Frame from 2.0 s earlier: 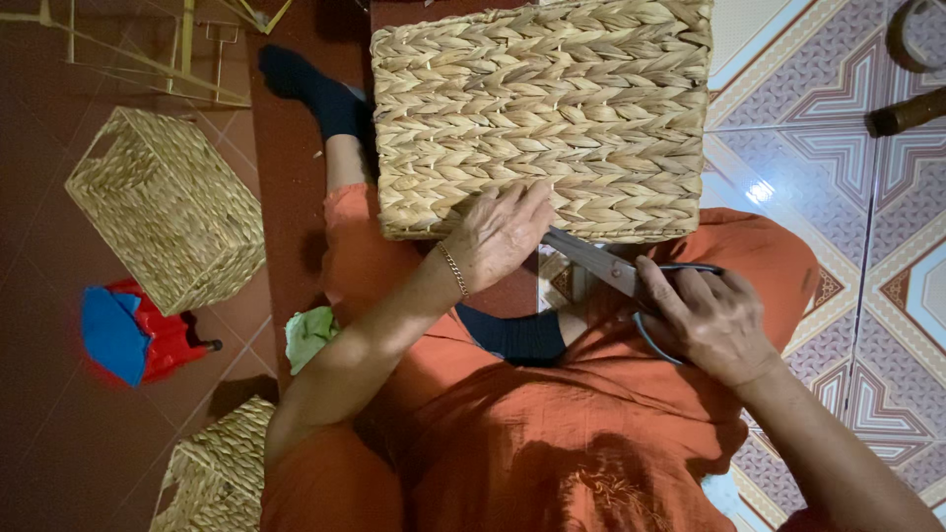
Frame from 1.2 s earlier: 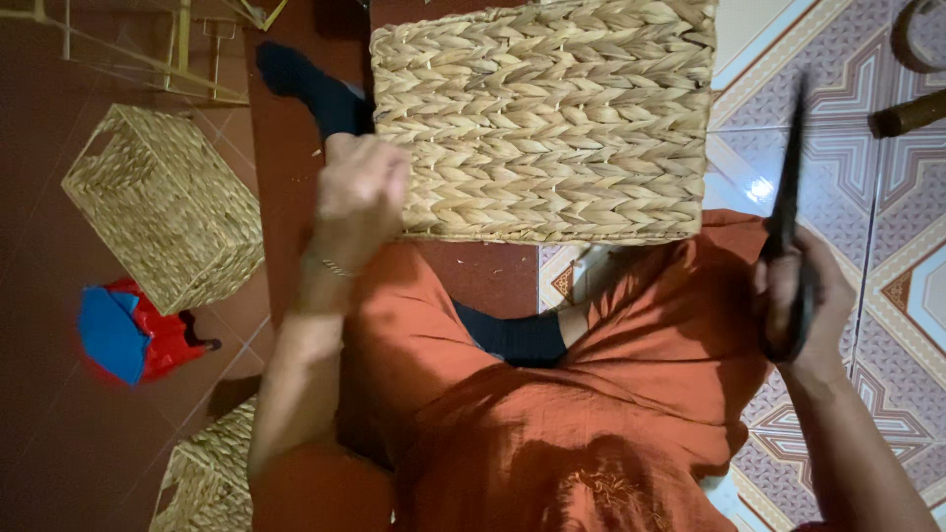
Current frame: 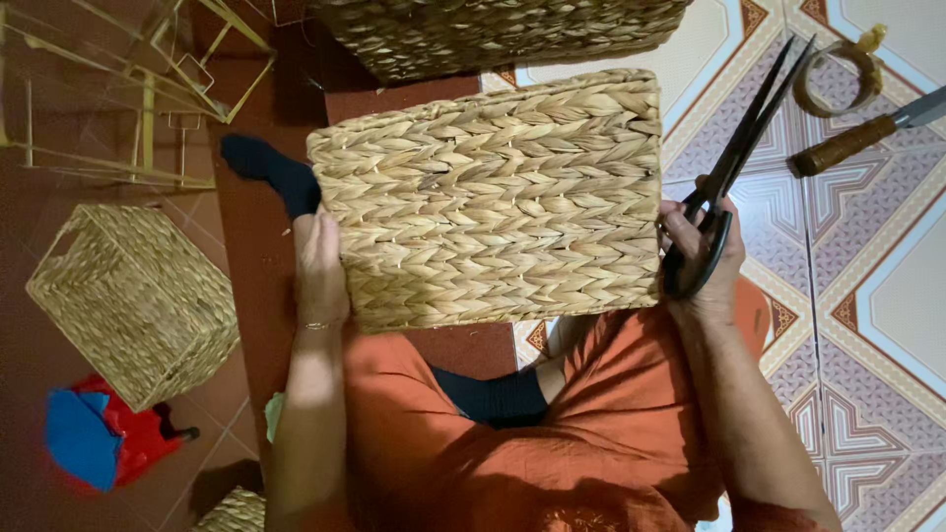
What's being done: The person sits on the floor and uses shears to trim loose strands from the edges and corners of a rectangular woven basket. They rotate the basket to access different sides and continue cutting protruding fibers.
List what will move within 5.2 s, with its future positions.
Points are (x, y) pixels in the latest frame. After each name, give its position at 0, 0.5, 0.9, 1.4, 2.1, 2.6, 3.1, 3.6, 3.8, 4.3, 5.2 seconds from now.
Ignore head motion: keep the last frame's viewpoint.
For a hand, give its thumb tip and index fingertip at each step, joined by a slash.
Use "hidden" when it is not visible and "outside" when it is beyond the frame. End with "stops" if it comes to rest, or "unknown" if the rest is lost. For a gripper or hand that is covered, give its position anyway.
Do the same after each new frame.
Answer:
shallow rectangular woven basket: (491, 202) (502, 180) (553, 170) (607, 165) (622, 135) (607, 118) (593, 160) (605, 176) (606, 174) (591, 183) (573, 194)
large black-handled shears: (718, 185) (741, 174) (777, 183) (797, 223) (833, 157) (836, 152) (807, 162) (812, 154) (814, 159) (796, 174) (807, 204)
left hand: (322, 212)/(331, 187) (332, 231)/(344, 194) (358, 231)/(366, 188) (418, 219)/(410, 186) (417, 216)/(401, 179) (409, 234)/(391, 209) (385, 244)/(387, 209) (424, 256)/(405, 222) (405, 235)/(386, 203) (407, 229)/(403, 227) (419, 243)/(405, 197)
right hand: (669, 214)/(696, 183) (688, 203)/(714, 178) (733, 197)/(760, 179) (787, 182)/(793, 134) (814, 153)/(824, 113) (819, 168)/(802, 148) (784, 188)/(776, 185) (784, 208)/(777, 201) (784, 213)/(776, 205) (774, 215)/(768, 213) (787, 236)/(793, 210)

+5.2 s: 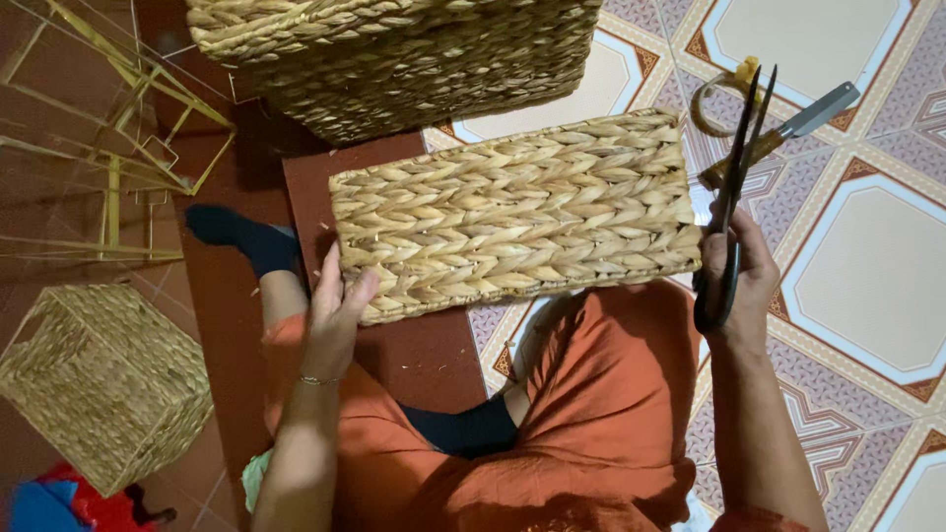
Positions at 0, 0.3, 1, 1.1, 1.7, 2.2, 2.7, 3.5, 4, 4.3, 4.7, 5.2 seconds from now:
shallow rectangular woven basket: (514, 214) (523, 236) (535, 210) (536, 187) (539, 184) (517, 187) (518, 190) (521, 189) (523, 192) (529, 194) (528, 200) (523, 207)
large black-handled shears: (727, 204) (742, 233) (770, 204) (756, 194) (731, 198) (705, 202) (709, 209) (711, 218) (716, 210) (716, 211) stops
left hand: (374, 274)/(359, 230) (383, 300)/(361, 247) (401, 328)/(363, 277) (415, 308)/(383, 272) (421, 285)/(414, 250) (424, 308)/(405, 258) (569, 286)/(568, 264) (570, 275)/(568, 278) (575, 294)/(570, 282) (576, 293)/(575, 275) (449, 268)/(397, 231) (428, 324)/(415, 279)
right hand: (713, 234)/(717, 211) (723, 269)/(742, 230) (725, 244)/(736, 216) (727, 224)/(729, 204) (711, 224)/(715, 205) (688, 232)/(689, 209) (692, 233)/(696, 213) (692, 248)/(699, 223) (695, 247)/(705, 220) (701, 244)/(704, 222) (709, 242)/(705, 226) (709, 233)/(697, 221)

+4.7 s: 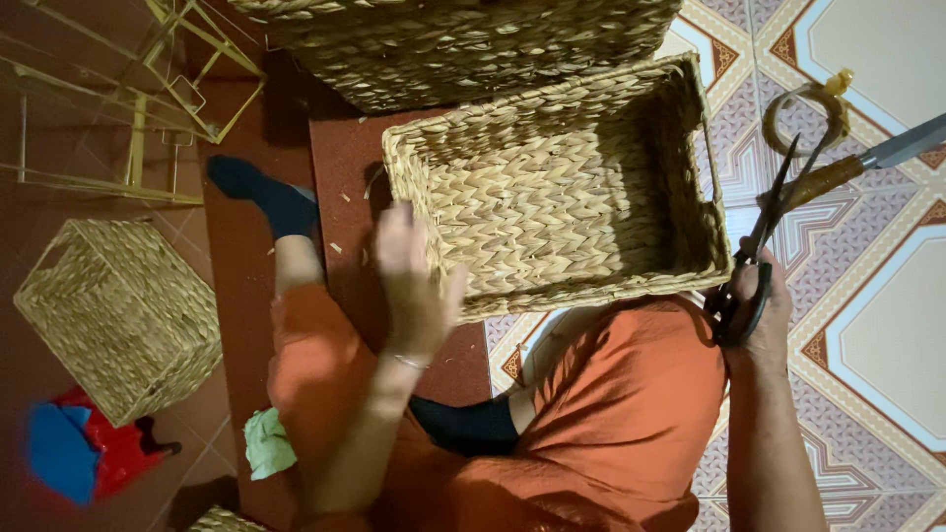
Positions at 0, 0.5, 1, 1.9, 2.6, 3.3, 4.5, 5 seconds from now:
shallow rectangular woven basket: (559, 191) (554, 199) (574, 202) (593, 187) (591, 191) (577, 193) (572, 182) (575, 192)
large black-handled shears: (758, 236) (754, 237) (749, 228) (787, 227) (775, 224) (590, 297) (716, 309) (754, 237)
left hand: (467, 258)/(418, 216) (439, 307)/(431, 259) (449, 318)/(421, 265) (440, 318)/(409, 257) (438, 306)/(420, 254) (437, 309)/(421, 263) (434, 297)/(411, 244) (439, 304)/(420, 252)
right hand: (745, 265)/(744, 245) (747, 255)/(736, 239) (752, 244)/(731, 224) (771, 235)/(742, 248) (757, 242)/(751, 232) (634, 344)/(677, 340) (682, 323)/(712, 276) (743, 259)/(739, 258)

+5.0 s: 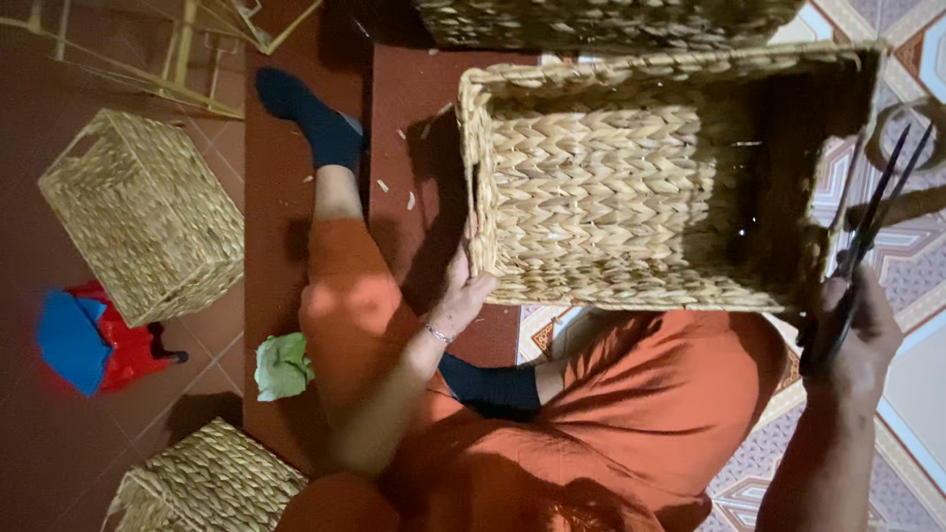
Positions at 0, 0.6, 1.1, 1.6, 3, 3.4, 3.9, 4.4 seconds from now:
shallow rectangular woven basket: (665, 180) (675, 91) outside outside stops
large black-handled shears: (854, 259) outside outside outside hidden hidden (737, 204) (793, 178)
deep rectangular woven basket: (204, 483) (204, 483) (204, 483) (204, 483) (204, 483) outside (133, 519) (92, 521)
left hand: (494, 271)/(485, 213) (440, 235)/(400, 145) outside outside (218, 445)/(156, 459) (311, 487)/(301, 498) (163, 508)/(175, 516) (186, 449)/(170, 456)
right hand: (838, 279)/(829, 278) outside outside outside (649, 152)/(639, 173) (635, 194)/(626, 211) (677, 172)/(665, 188) (805, 170)/(776, 174)

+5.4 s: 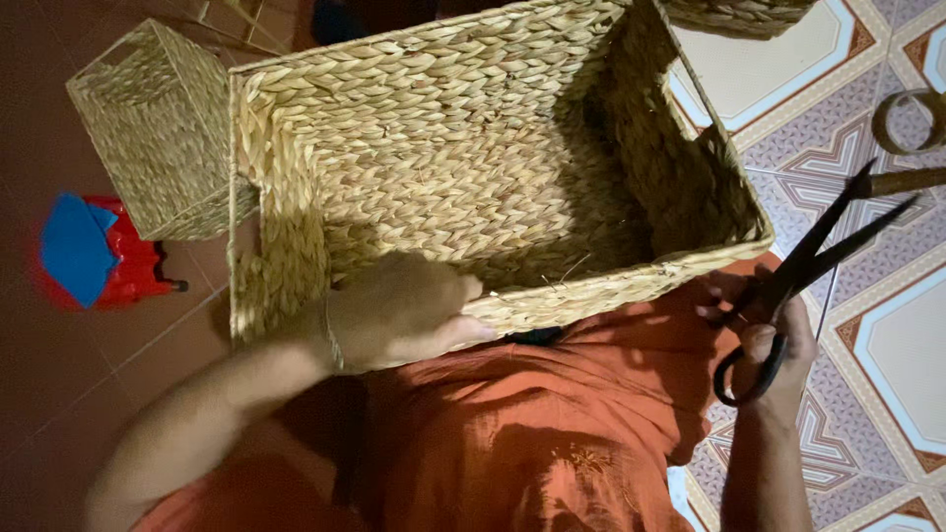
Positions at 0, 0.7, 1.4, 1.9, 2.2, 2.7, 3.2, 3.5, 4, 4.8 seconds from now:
large black-handled shears: (792, 275) (713, 354) (731, 327) (750, 325) (742, 333) (781, 311) (823, 213) (922, 184) (852, 295) (743, 383)
deep rectangular woven basket: (488, 177) (484, 200) (473, 196) (486, 190) (481, 193) (486, 194) (505, 193) (570, 218) (637, 197) (645, 194)
left hand: (476, 333)/(442, 326) (569, 270)/(555, 269) (530, 237)/(534, 243) (508, 325)/(511, 319) (494, 326)/(495, 323) (505, 328)/(497, 328) (495, 288)/(505, 276) (552, 238)/(560, 229) (591, 261)/(600, 257) (596, 262)/(605, 255)
right hand: (767, 321)/(758, 275) (724, 423)/(725, 322) (747, 406)/(730, 306) (758, 408)/(757, 308) (761, 414)/(761, 316) (756, 362)/(775, 306) (782, 257)/(821, 204) (875, 231)/(922, 176) (782, 319)/(896, 276) (751, 444)/(800, 374)

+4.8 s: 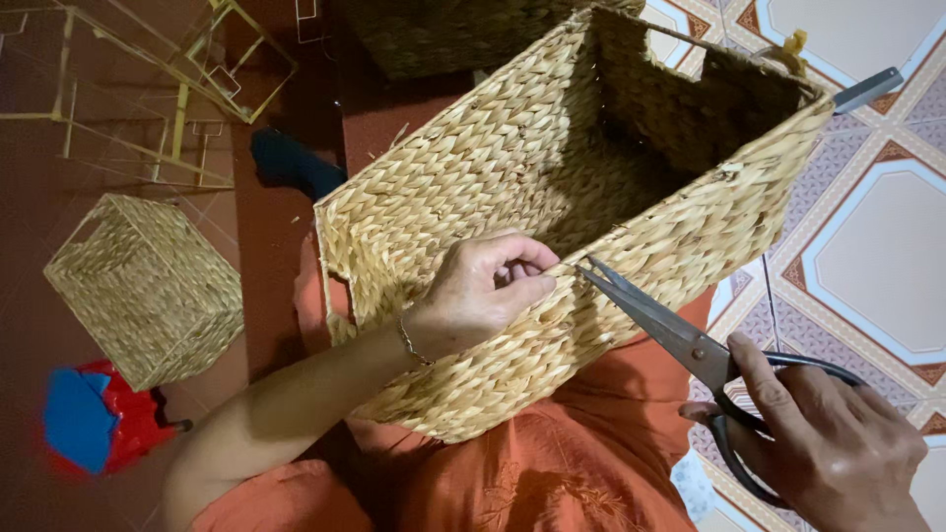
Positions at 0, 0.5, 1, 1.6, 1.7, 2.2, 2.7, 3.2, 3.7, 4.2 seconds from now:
large black-handled shears: (702, 356) (695, 362) (675, 369) (672, 370) (669, 374) (678, 389) (678, 391) (691, 386) (748, 366) (746, 302)
deep rectangular woven basket: (562, 222) (543, 228) (536, 235) (537, 239) (536, 237) (536, 236) (535, 237) (537, 236) (525, 255) (522, 238)
left hand: (542, 285)/(549, 276) (547, 280)/(552, 269) (549, 278)/(553, 268) (553, 276)/(554, 265) (553, 278)/(554, 267) (558, 273)/(554, 267) (554, 271)/(551, 270) (549, 265)/(542, 275) (547, 274)/(536, 281) (482, 207)/(485, 217)
right hand: (725, 408)/(744, 337) (718, 416)/(739, 346) (674, 438)/(714, 352) (659, 433)/(705, 360) (665, 437)/(699, 361) (664, 434)/(682, 376) (672, 427)/(676, 381) (684, 462)/(722, 381) (716, 423)/(769, 362) (708, 341)/(759, 297)

